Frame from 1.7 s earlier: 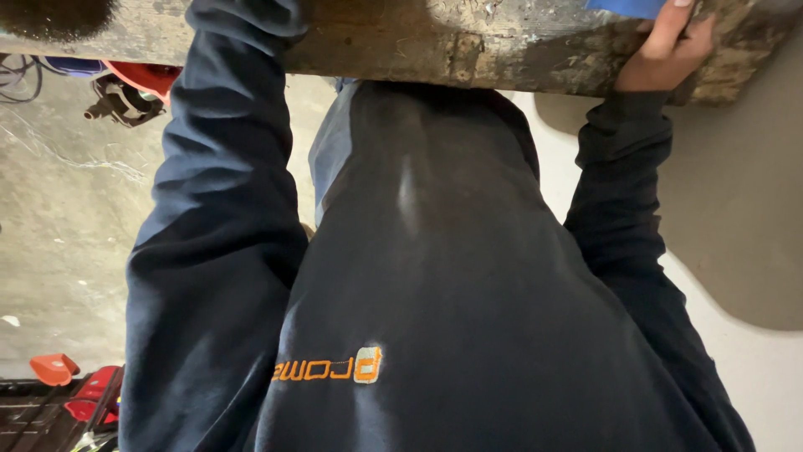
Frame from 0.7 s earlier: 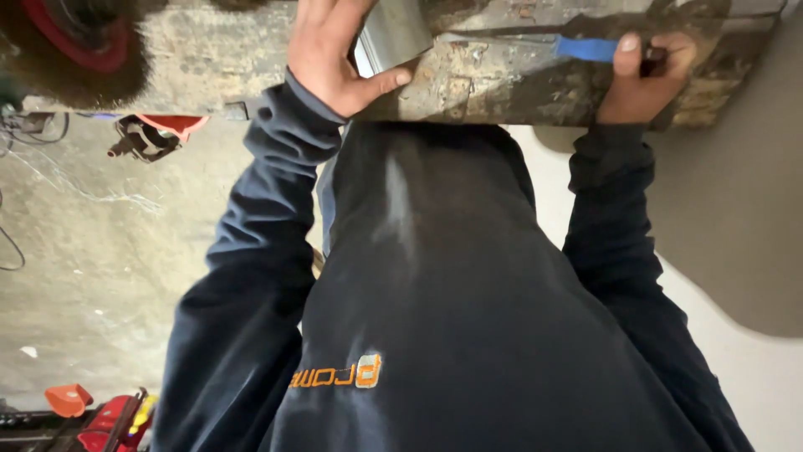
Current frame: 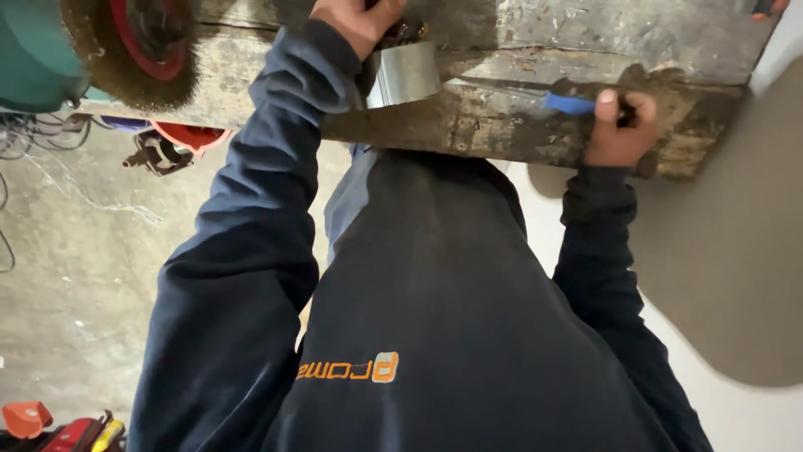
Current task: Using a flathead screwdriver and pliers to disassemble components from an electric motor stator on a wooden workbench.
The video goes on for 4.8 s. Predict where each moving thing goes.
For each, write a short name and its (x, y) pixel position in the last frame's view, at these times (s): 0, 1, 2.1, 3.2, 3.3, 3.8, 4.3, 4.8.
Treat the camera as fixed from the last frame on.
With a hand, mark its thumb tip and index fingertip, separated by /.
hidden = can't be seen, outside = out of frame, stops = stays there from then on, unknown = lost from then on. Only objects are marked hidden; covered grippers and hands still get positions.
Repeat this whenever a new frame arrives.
electric motor stator with copper windings: (401, 65) (438, 97) (435, 109) (458, 128) (455, 131) (459, 133) (471, 135) (475, 139)
blue-handled flathead screwdriver: (555, 102) (581, 74) (566, 176) (557, 182) (557, 181) (557, 178) (565, 181) (562, 186)
left hand: (400, 3)/outside (432, 100)/(435, 68) (435, 139)/(445, 62) (454, 169)/(470, 80) (448, 178)/(471, 80) (447, 172)/(481, 87) (458, 173)/(490, 96) (459, 170)/(494, 98)
right hand: (607, 95)/(622, 98) (623, 95)/(642, 84) (585, 199)/(594, 178) (573, 198)/(572, 175) (570, 197)/(571, 172) (570, 189)/(577, 165) (568, 196)/(580, 181) (569, 200)/(582, 193)

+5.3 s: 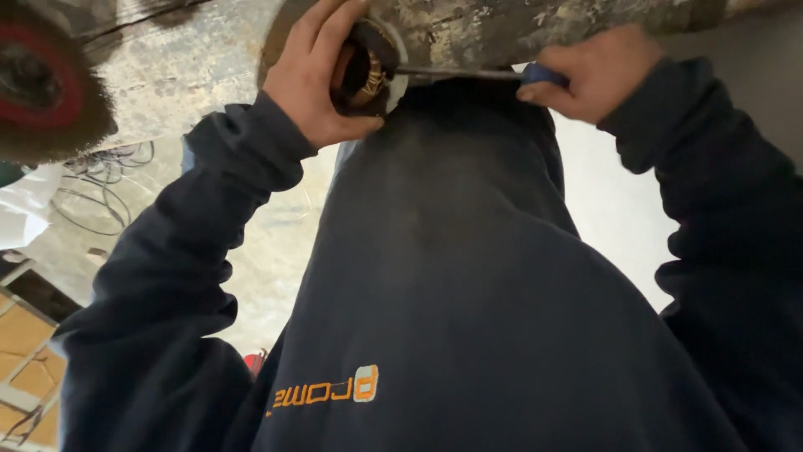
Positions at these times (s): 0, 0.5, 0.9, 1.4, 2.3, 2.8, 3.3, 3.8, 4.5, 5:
electric motor stator with copper windings: (369, 70) (362, 73) (369, 71) (361, 74) (323, 72) (336, 68) (359, 51) (344, 33) (327, 27) (336, 49)
blue-handled flathead screwdriver: (521, 75) (523, 86) (532, 76) (521, 105) (531, 101) (478, 94) (361, 83) (331, 53) (325, 45) (403, 41)
left hand: (372, 115)/(354, 8) (369, 126)/(342, 13) (371, 124)/(345, 15) (360, 138)/(342, 9) (326, 128)/(298, 33) (343, 115)/(300, 7) (367, 100)/outside (371, 75)/outside (360, 74)/outside (359, 81)/outside
right hand: (529, 91)/(560, 69) (523, 105)/(550, 91) (525, 94)/(568, 80) (535, 131)/(542, 100) (550, 140)/(543, 85) (513, 113)/(496, 73) (416, 96)/(351, 53) (377, 51)/outside (357, 38)/outside (435, 69)/outside

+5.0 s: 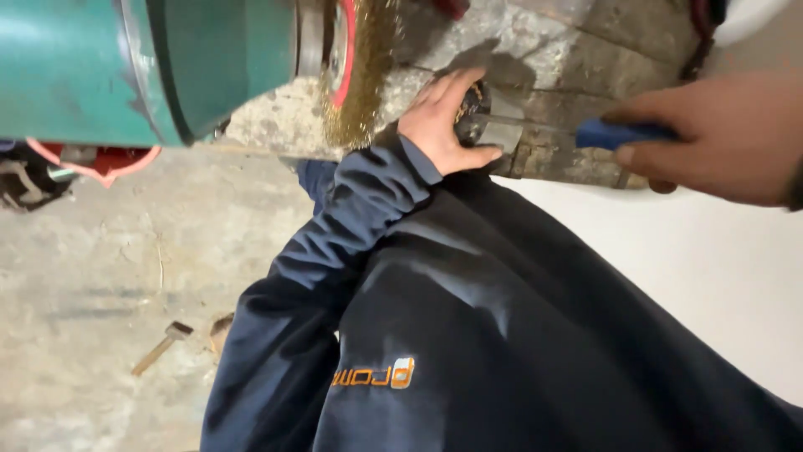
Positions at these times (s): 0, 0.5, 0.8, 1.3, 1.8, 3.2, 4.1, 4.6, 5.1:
electric motor stator with copper windings: (489, 122) (475, 118) (480, 122) (486, 128) (488, 118) (486, 129) (483, 137) (486, 106) (476, 111)
blue-handled flathead screwdriver: (582, 133) (581, 132) (586, 128) (574, 132) (579, 113) (595, 139) (529, 228) (510, 224) (509, 213)
left hand: (493, 151)/(479, 65) (493, 148)/(471, 73) (496, 147)/(472, 72) (493, 156)/(478, 82) (497, 151)/(477, 78) (486, 168)/(499, 81) (468, 180)/(491, 88) (464, 148)/(495, 66) (491, 60)/(474, 57)
right hand: (626, 154)/(626, 116) (614, 157)/(616, 117) (624, 157)/(629, 114) (612, 153)/(612, 121) (623, 128)/(620, 83) (608, 157)/(632, 132) (532, 242)/(542, 236) (509, 238)/(518, 241) (504, 228)/(520, 231)

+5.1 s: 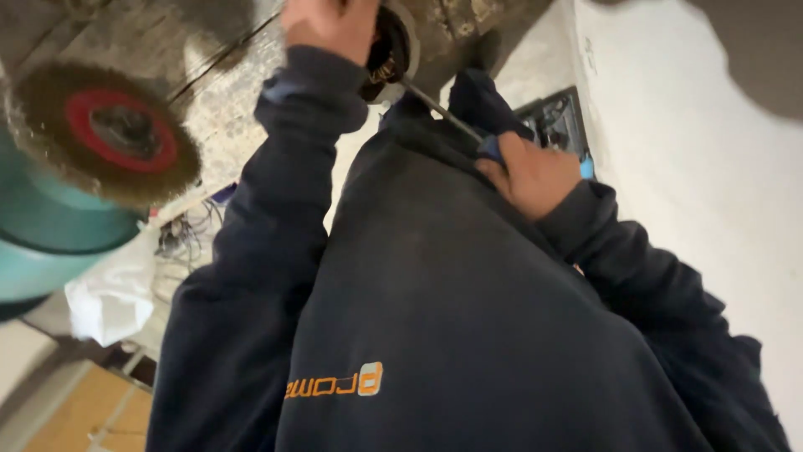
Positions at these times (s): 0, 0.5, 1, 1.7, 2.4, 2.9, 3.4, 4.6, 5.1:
electric motor stator with copper windings: (384, 53) (418, 65) (424, 65) (423, 67) (416, 59) (408, 15) (411, 34) (446, 37) (446, 17)
blue-handled flathead screwdriver: (483, 142) (488, 141) (491, 139) (486, 133) (550, 115) (509, 50) (576, 39) (646, 54) outside
left hand: outside outside/(401, 20) outside/(414, 12) (415, 20)/(421, 22) (404, 27)/(407, 2) (419, 76)/outside (414, 93)/outside (429, 100)/outside (429, 84)/outside
right hand: (480, 164)/(506, 155) (485, 158)/(506, 146) (488, 159)/(507, 145) (486, 152)/(496, 132) (578, 143)/(569, 101) (564, 78)/(552, 60) outside/(719, 11) outside/(777, 73) outside

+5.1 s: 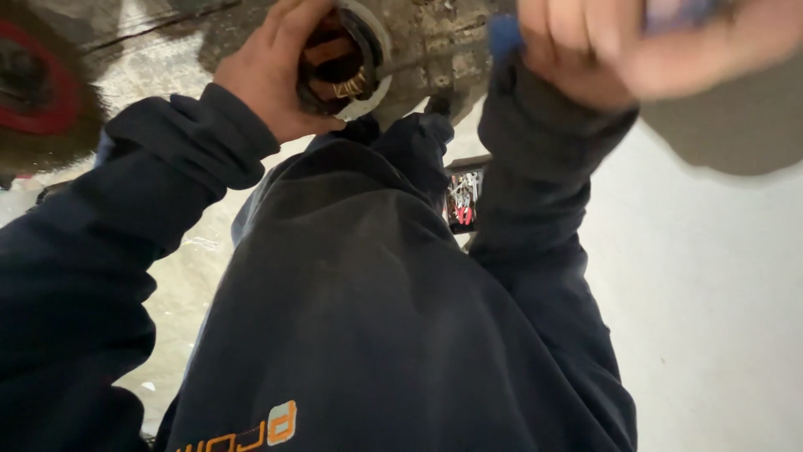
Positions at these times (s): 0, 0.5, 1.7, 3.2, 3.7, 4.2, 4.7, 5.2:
electric motor stator with copper windings: (344, 60) (338, 72) (326, 95) (309, 64) (294, 61) (295, 67) (289, 76) (287, 118)
blue-handled flathead screwdriver: (502, 35) (478, 28) (366, 177) (148, 188) (70, 91) (226, 154) (219, 203) (257, 2)
left hand: (335, 124)/(327, 3) (329, 130)/(323, 13) (327, 135)/(298, 27) (319, 106)/(257, 11) (316, 109)/outside (306, 112)/outside (294, 136)/(265, 13) (325, 132)/(233, 64)
right hand: (688, 36)/(648, 33) (676, 24)/(616, 45) (633, 186)/(547, 164) (185, 300)/(212, 279) (232, 189)/(281, 162) (139, 253)/(181, 241) (356, 337)/(386, 303) (610, 15)/(581, 47)

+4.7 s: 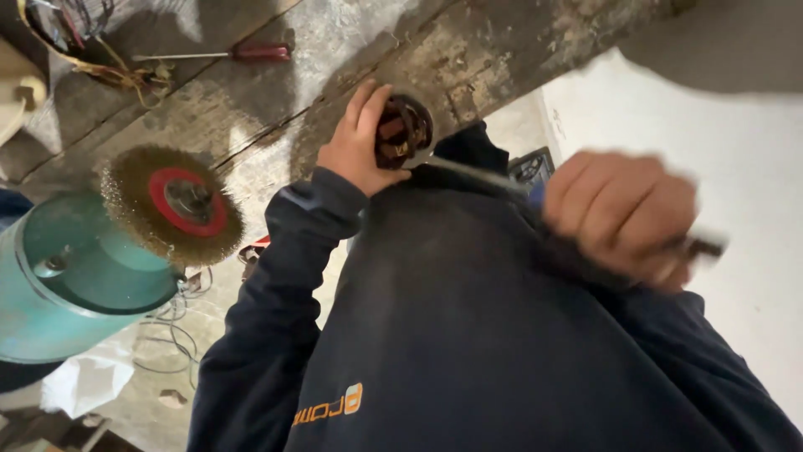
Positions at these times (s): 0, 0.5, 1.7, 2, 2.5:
electric motor stator with copper windings: (403, 131) (415, 161) (421, 123) (421, 141) (392, 115)
blue-handled flathead screwdriver: (533, 193) (577, 70) outside outside outside
left hand: (406, 178)/(387, 88) (445, 166)/(371, 130) (435, 142)/(387, 96) (428, 172)/(420, 104) (433, 135)/(375, 95)
right hand: (623, 266)/(607, 252) (694, 32)/(670, 56) outside outside outside

